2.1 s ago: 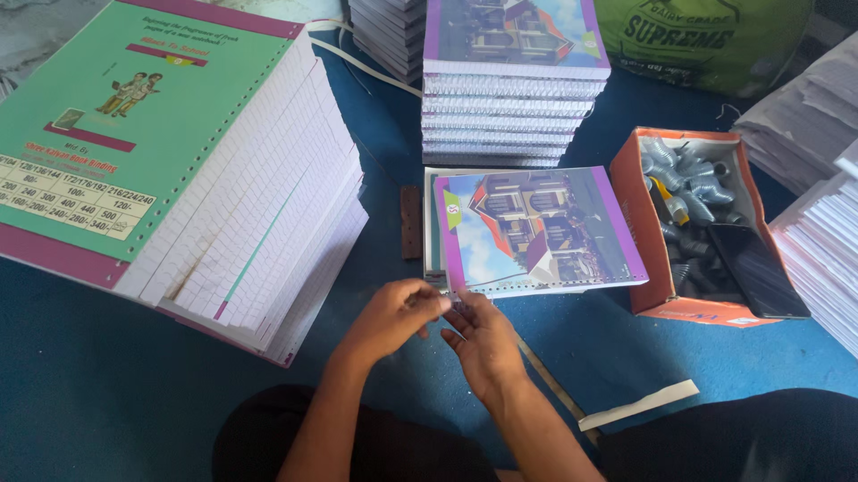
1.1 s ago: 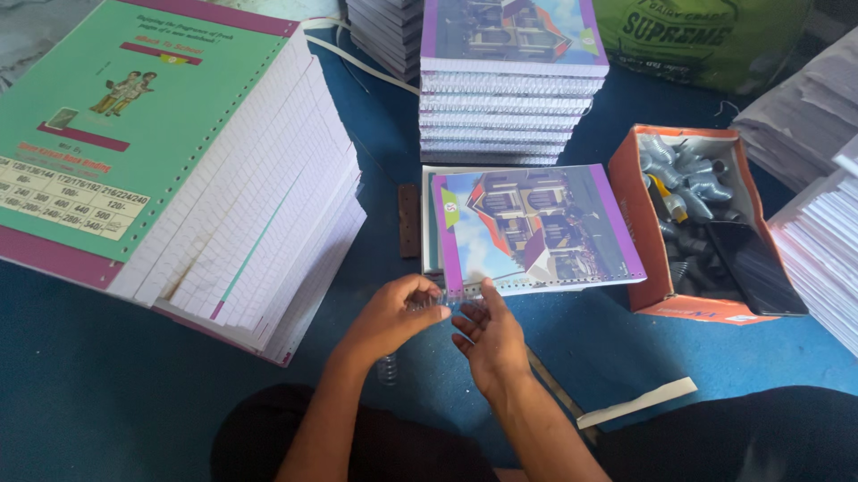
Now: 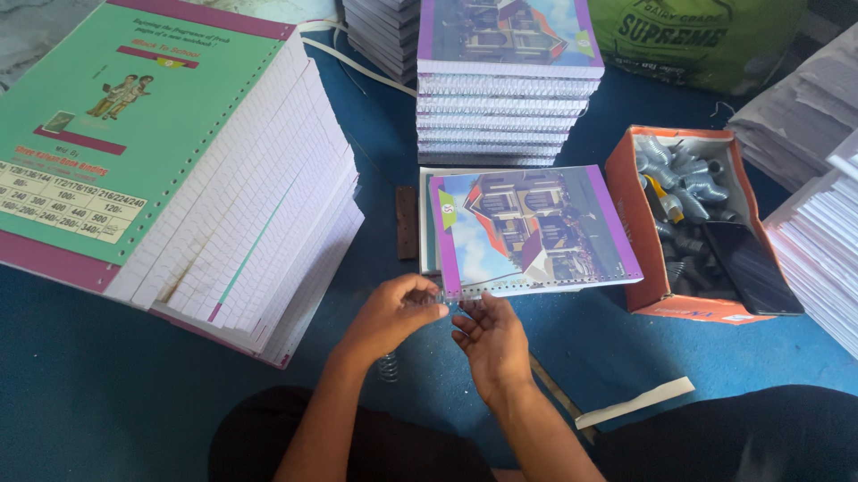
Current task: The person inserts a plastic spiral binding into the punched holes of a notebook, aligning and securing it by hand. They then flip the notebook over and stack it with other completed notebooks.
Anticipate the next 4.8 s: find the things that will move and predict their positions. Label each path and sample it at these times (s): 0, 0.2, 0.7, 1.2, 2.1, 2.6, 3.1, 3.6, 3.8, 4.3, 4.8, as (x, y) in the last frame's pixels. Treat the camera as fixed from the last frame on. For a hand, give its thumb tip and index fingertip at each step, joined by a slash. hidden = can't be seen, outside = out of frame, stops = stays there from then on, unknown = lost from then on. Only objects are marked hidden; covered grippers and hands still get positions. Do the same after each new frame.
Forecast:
left hand: (445, 313)/(437, 297) (442, 326)/(434, 301) (446, 302)/(444, 309) (450, 312)/(444, 306) (452, 327)/(440, 293) (453, 319)/(439, 292) (441, 290)/(436, 313) (444, 293)/(437, 321) (454, 331)/(439, 294) stops
right hand: (489, 293)/(476, 301) (489, 293)/(473, 296) (489, 288)/(473, 293) (491, 286)/(473, 285) (472, 287)/(466, 298) (497, 284)/(467, 285) (496, 289)/(475, 288) (473, 297)/(474, 287) (476, 286)/(474, 297) (474, 292)/(471, 304) (505, 287)/(476, 303)

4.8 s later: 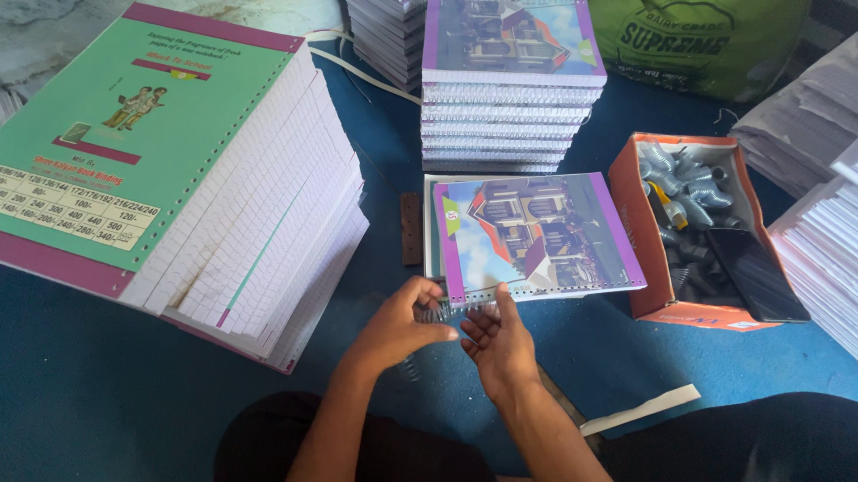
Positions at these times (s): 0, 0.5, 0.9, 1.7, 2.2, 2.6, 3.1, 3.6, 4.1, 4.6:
left hand: (456, 333)/(444, 297) (447, 297)/(441, 317) (454, 326)/(443, 305) (445, 301)/(440, 313) (448, 303)/(442, 323) (455, 323)/(446, 314) (456, 323)/(445, 309) (452, 330)/(441, 311) (461, 338)/(443, 298) (454, 334)/(440, 298)
right hand: (506, 290)/(478, 307) (490, 294)/(477, 286) (483, 292)/(472, 304) (481, 305)/(476, 300) (484, 295)/(472, 298) (512, 293)/(482, 293) (508, 279)/(480, 298) (505, 278)/(482, 303) (490, 288)/(483, 302) (483, 291)/(481, 301)

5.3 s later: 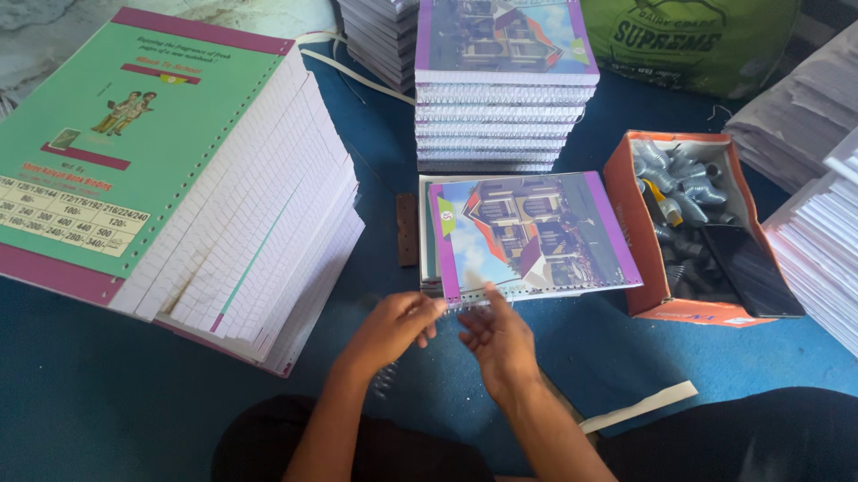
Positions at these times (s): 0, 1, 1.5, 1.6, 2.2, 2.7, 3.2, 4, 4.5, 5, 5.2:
left hand: (444, 305)/(439, 321) (450, 322)/(440, 314) (451, 323)/(440, 315) (447, 309)/(444, 321) (443, 300)/(438, 324) (449, 317)/(444, 316) (448, 325)/(438, 316) (445, 305)/(439, 320) (448, 306)/(437, 327) (449, 332)/(438, 301) (447, 313)/(439, 322)
right hand: (493, 289)/(477, 296) (493, 287)/(480, 293) (486, 290)/(473, 298) (481, 300)/(475, 294) (519, 290)/(492, 288) (518, 286)/(497, 294) (497, 283)/(488, 306) (478, 298)/(475, 298) (532, 287)/(499, 286) (532, 279)/(493, 307) (536, 277)/(501, 283)

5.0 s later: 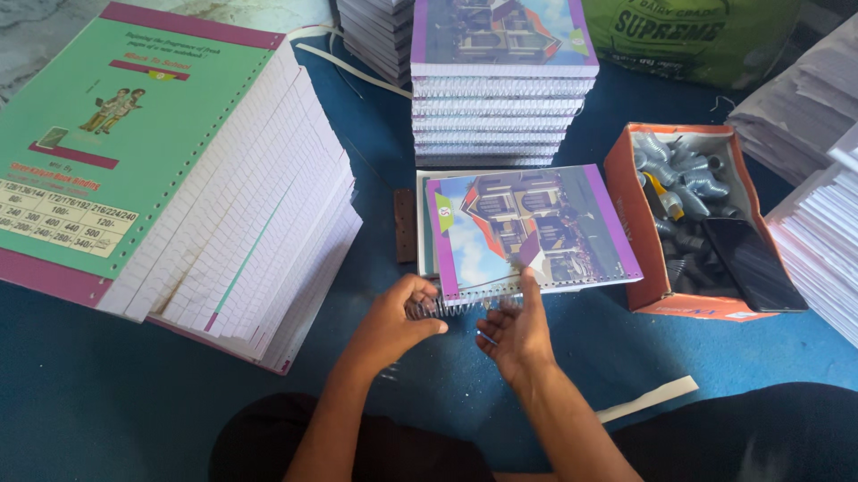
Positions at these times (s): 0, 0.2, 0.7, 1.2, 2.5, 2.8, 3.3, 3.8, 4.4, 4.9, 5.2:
left hand: (447, 327)/(436, 296) (445, 309)/(438, 317) (453, 323)/(437, 289) (447, 296)/(430, 299) (449, 281)/(451, 286) (466, 297)/(449, 283) (446, 288)/(456, 289) (459, 286)/(451, 301) (459, 281)/(459, 292) (461, 292)/(460, 289) (458, 283)/(466, 300)
right hand: (532, 274)/(492, 301) (535, 271)/(500, 277) (519, 279)/(505, 302) (498, 294)/(495, 295) (489, 305)/(496, 288) (492, 284)/(494, 300) (525, 286)/(501, 290) (513, 292)/(501, 282) (506, 292)/(501, 281) (507, 276)/(493, 283) (520, 299)/(501, 297)

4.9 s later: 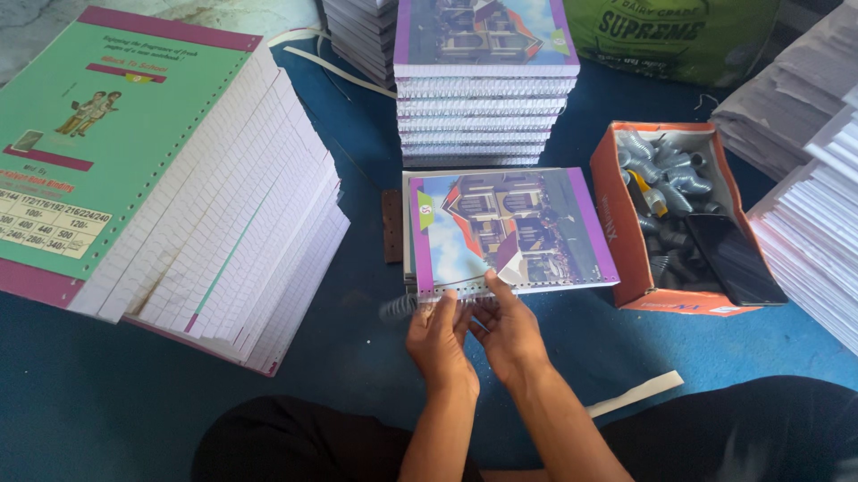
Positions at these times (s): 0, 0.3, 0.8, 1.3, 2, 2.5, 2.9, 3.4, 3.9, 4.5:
right hand: (493, 276)/(480, 284) (506, 298)/(488, 296) (506, 281)/(492, 288) (518, 287)/(496, 288) (497, 289)/(495, 284) (503, 286)/(489, 284) (496, 284)/(489, 292) (504, 284)/(489, 287) (526, 283)/(501, 281) (523, 280)/(500, 291)

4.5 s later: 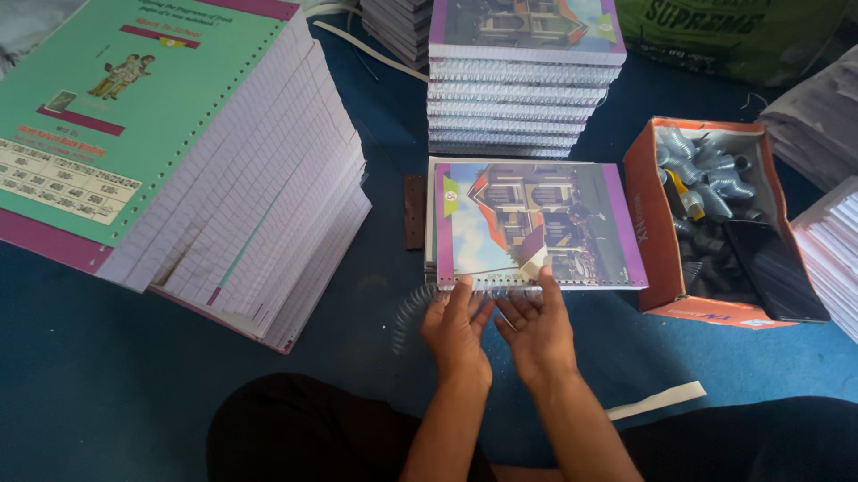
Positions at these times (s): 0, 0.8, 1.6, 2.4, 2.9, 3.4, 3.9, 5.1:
right hand: (550, 279)/(524, 289) (522, 296)/(523, 282) (551, 277)/(524, 293) (540, 291)/(532, 276) (540, 284)/(523, 289) (536, 278)/(518, 290) (532, 278)/(525, 301) (562, 276)/(536, 274)

